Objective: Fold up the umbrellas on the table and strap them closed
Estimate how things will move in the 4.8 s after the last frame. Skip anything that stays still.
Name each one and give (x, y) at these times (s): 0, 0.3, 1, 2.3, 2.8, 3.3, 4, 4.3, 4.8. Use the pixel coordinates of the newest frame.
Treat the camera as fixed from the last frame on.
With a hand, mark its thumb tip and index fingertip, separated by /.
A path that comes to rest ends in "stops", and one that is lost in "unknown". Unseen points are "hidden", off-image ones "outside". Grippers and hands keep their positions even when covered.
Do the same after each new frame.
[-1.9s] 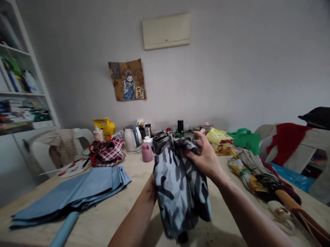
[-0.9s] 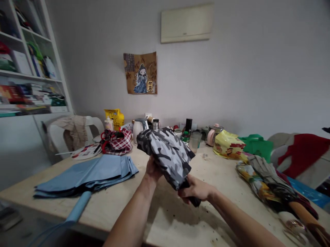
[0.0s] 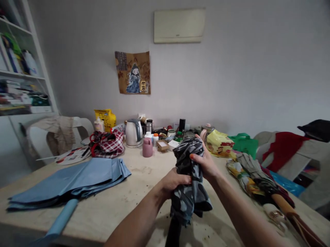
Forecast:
grey camouflage umbrella: (189, 182) (190, 181) (194, 175) (193, 178) (184, 173) (192, 175) (191, 166) (193, 174) (186, 168)
left hand: (194, 183)/(195, 176) (191, 188)/(195, 181) (202, 198)/(202, 184) (199, 194)/(195, 184) (192, 181)/(190, 177) (200, 190)/(196, 181) (193, 187)/(189, 172) (185, 180)/(200, 179) (193, 178)/(187, 169)
right hand: (189, 155)/(192, 137) (192, 146)/(189, 133) (198, 140)/(206, 126) (191, 142)/(211, 124) (190, 146)/(189, 136) (193, 144)/(198, 137) (190, 143)/(197, 139) (197, 146)/(192, 142) (183, 147)/(191, 141)

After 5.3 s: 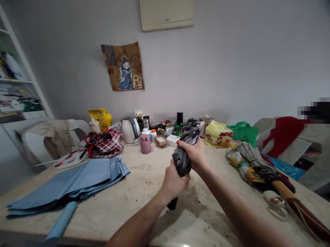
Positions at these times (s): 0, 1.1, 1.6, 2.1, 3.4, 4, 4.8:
grey camouflage umbrella: (183, 161) (182, 162) (185, 171) (183, 167) (174, 159) (154, 151) (161, 147)
left hand: (192, 175)/(187, 166) (187, 176)/(184, 166) (189, 188)/(191, 179) (193, 183)/(188, 159) (181, 177)/(165, 144) (162, 157)/(151, 143) (158, 160)/(154, 149)
right hand: (179, 139)/(187, 134) (175, 145)/(182, 142) (182, 151)/(179, 147) (180, 147)/(181, 142) (175, 157)/(180, 157) (170, 157)/(178, 163) (163, 162)/(167, 169)

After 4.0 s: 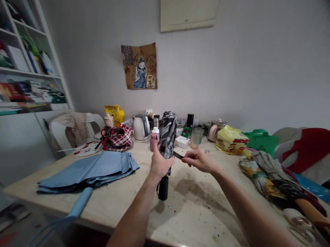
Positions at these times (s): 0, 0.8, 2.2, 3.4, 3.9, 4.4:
grey camouflage umbrella: (166, 150) (174, 147) (191, 162) (251, 185) (251, 185) hidden
light blue umbrella: (92, 172) (92, 172) (92, 172) (90, 173) (108, 170) (216, 197)
left hand: (174, 156)/(163, 142) (168, 159)/(165, 148) (195, 173)/(192, 160) (97, 193)/(95, 180) (84, 180)/(84, 170) (167, 139)/(171, 146)
right hand: (182, 158)/(189, 164) (176, 161)/(179, 169) (188, 162)/(187, 158) (191, 169)/(189, 163) (196, 170)/(193, 165) (227, 153)/(224, 138)

